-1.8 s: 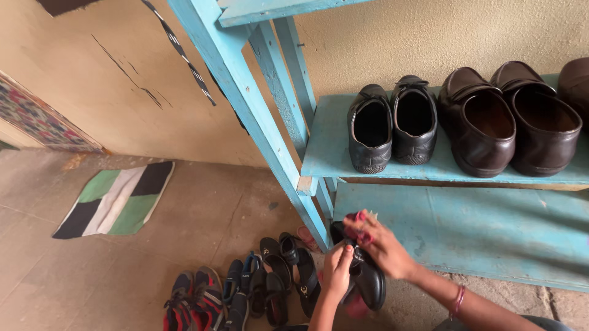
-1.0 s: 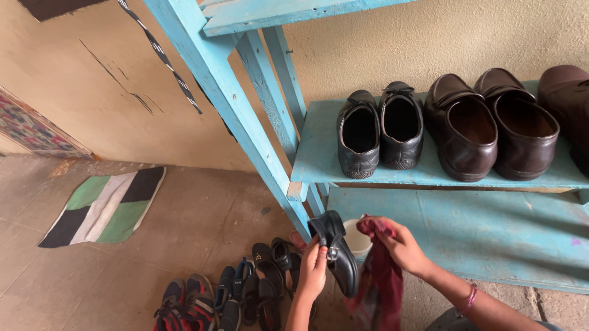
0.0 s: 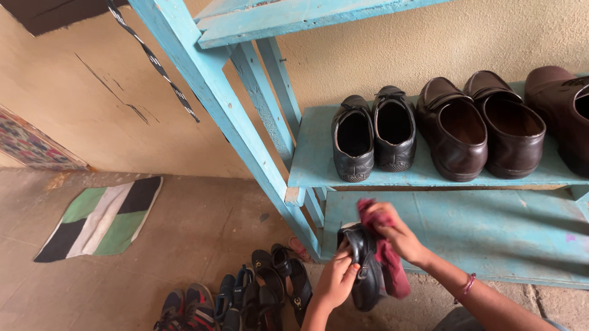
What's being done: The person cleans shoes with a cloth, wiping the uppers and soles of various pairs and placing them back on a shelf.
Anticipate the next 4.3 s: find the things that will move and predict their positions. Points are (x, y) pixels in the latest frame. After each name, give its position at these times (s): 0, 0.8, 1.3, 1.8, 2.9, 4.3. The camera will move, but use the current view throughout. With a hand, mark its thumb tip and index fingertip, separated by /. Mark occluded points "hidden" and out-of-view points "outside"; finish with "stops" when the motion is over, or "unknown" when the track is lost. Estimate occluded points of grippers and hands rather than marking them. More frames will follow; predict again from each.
black buckle-strap shoe: (362, 267) (346, 272) (353, 274) (358, 267) (352, 263) (357, 273)
maroon cloth: (387, 250) (383, 258) (378, 262) (391, 244) (377, 285) (396, 286)
left hand: (357, 262)/(360, 255) (334, 252)/(345, 264) (343, 261)/(352, 259) (339, 250)/(339, 264) (337, 247)/(342, 254) (342, 253)/(353, 261)
right hand: (377, 227)/(369, 215) (384, 243)/(374, 239) (371, 240)/(358, 228) (389, 219)/(381, 210) (365, 269)/(349, 261) (390, 258)/(365, 253)

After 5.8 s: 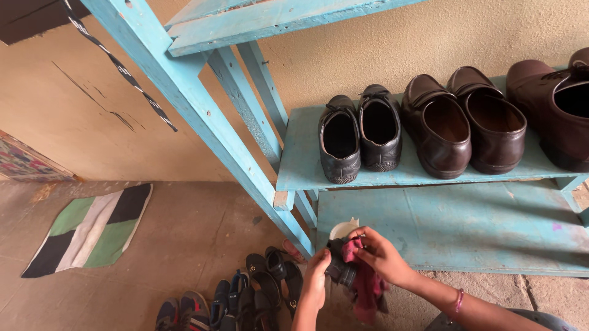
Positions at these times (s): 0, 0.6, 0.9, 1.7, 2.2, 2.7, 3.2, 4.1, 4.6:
black buckle-strap shoe: (341, 264) (356, 263) (348, 248) (344, 253) (352, 259) (348, 245) (340, 248) (348, 250) (340, 253)
maroon cloth: (365, 280) (385, 275) (393, 245) (374, 275) (389, 261) (376, 254) (401, 265) (397, 277) (382, 293)
left hand: (327, 251)/(336, 251) (334, 264)/(340, 259) (330, 261)/(334, 255) (325, 260)/(328, 258) (330, 259)/(338, 249) (352, 263)/(347, 255) (349, 270)/(348, 264) (356, 274)/(359, 260) (353, 272)/(352, 271)
right hand: (359, 253)/(352, 241) (368, 227)/(362, 218) (351, 265)/(341, 259) (373, 236)/(357, 231) (373, 224)/(369, 218) (375, 218)/(375, 213) (357, 256)/(344, 246) (370, 232)/(360, 230) (360, 250)/(345, 240)

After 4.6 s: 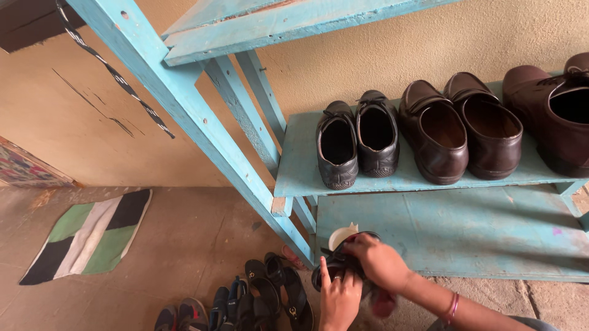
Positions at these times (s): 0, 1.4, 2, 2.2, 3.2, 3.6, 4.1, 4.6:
black buckle-strap shoe: (341, 260) (332, 250) (336, 250) (336, 251) (355, 267) (346, 266) (360, 274) (330, 252)
maroon cloth: (383, 301) (392, 287) (392, 297) (385, 296) (383, 283) (397, 279) (370, 222) (366, 255)
left hand: (354, 280)/(352, 279) (316, 251)/(316, 246) (316, 253)/(318, 245) (318, 254)/(321, 244) (336, 262)/(346, 256) (326, 262)/(335, 253) (348, 273)/(360, 260) (311, 253)/(318, 248)
right hand: (361, 257)/(346, 246) (364, 255)/(351, 251) (368, 248)/(360, 243) (354, 259)/(345, 254) (374, 232)/(362, 224) (358, 240)/(353, 222) (372, 229)/(367, 219) (362, 245)/(354, 238)

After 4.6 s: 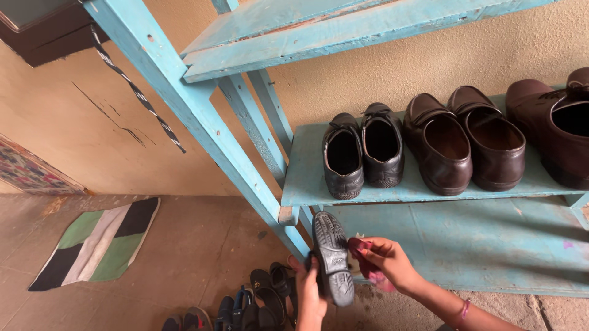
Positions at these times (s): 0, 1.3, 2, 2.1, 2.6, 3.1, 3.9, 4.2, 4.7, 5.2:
black buckle-strap shoe: (332, 258) (347, 258) (342, 248) (347, 254) (347, 254) (340, 250) (323, 244) (326, 238) (327, 244) (312, 259)
maroon cloth: (368, 262) (381, 287) (364, 302) (373, 293) (371, 274) (378, 306) (376, 310) (367, 305) (361, 300) (366, 289)
left hand: (313, 259)/(320, 254) (348, 278)/(350, 263) (338, 259)/(339, 246) (341, 259)/(342, 248) (342, 259)/(343, 247) (335, 255)/(335, 242) (312, 248)/(312, 236) (313, 254)/(311, 238) (311, 259)/(320, 247) (318, 267)/(321, 260)
right hand: (364, 252)/(357, 245) (383, 243)/(362, 225) (368, 272)/(350, 266) (372, 253)/(357, 244) (370, 255)/(358, 242) (366, 270)/(347, 261) (367, 279)/(343, 264) (354, 288)/(333, 267) (368, 294)/(351, 281) (373, 289)/(362, 279)

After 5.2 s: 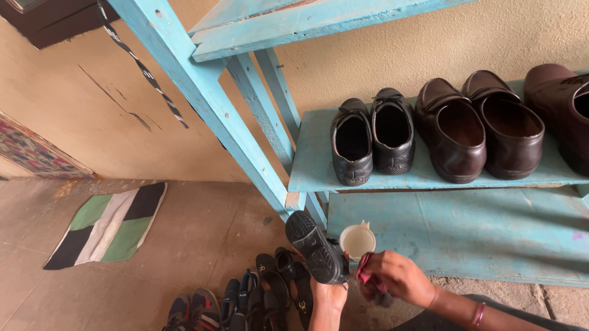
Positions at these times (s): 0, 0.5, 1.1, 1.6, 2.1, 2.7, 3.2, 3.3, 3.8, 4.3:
black buckle-strap shoe: (317, 248) (335, 248) (327, 248) (342, 260) (375, 276) (367, 251) (348, 244) (349, 244) (353, 249) (356, 252)
maroon cloth: (370, 279) (371, 292) (352, 280) (383, 294) (399, 272) (408, 266) (377, 283) (381, 286) (374, 251) (404, 291)
left hand: (323, 256)/(325, 250) (340, 252)/(348, 254) (342, 258)/(345, 249) (356, 262)/(363, 255) (359, 275)/(372, 268) (367, 275)/(361, 254) (363, 270)/(359, 257) (366, 272)/(362, 258) (370, 279)/(372, 271) (373, 282)/(376, 275)
right hand: (377, 280)/(366, 269) (368, 264)/(362, 257) (364, 290)/(348, 278) (370, 264)/(361, 262) (377, 236)/(370, 227) (394, 222)/(385, 211) (378, 256)/(354, 244) (384, 246)/(368, 239) (390, 256)/(363, 236) (387, 247)/(369, 231)

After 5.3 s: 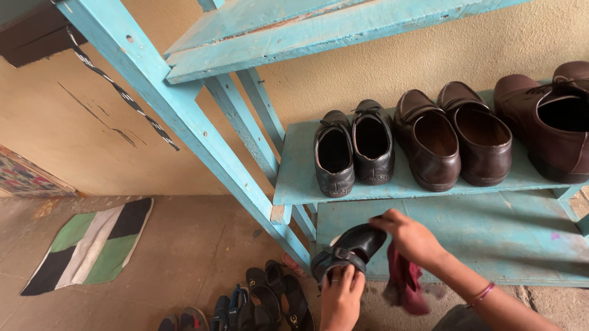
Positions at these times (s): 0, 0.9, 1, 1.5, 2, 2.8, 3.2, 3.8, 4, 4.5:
black buckle-strap shoe: (350, 252) (344, 252) (343, 254) (344, 250) (336, 245) (330, 244) (326, 245) (322, 256) (319, 253) (352, 263)
maroon cloth: (405, 279) (374, 289) (374, 296) (373, 288) (382, 304) (358, 306) (373, 290) (355, 288) (346, 303) (384, 275)
left hand: (358, 281)/(358, 270) (333, 269)/(324, 256) (334, 269)/(331, 258) (338, 266)/(335, 254) (329, 260)/(332, 251) (332, 264)/(314, 239) (318, 261)/(315, 251) (325, 266)/(335, 258) (296, 259)/(328, 264) (337, 266)/(351, 259)
right hand: (393, 231)/(369, 218) (364, 248)/(352, 232) (361, 252)/(348, 243) (371, 253)/(356, 239) (362, 269)/(348, 261) (360, 299)/(342, 285) (369, 280)/(362, 277) (354, 276)/(348, 272) (349, 294)/(340, 294) (371, 225)/(367, 222)

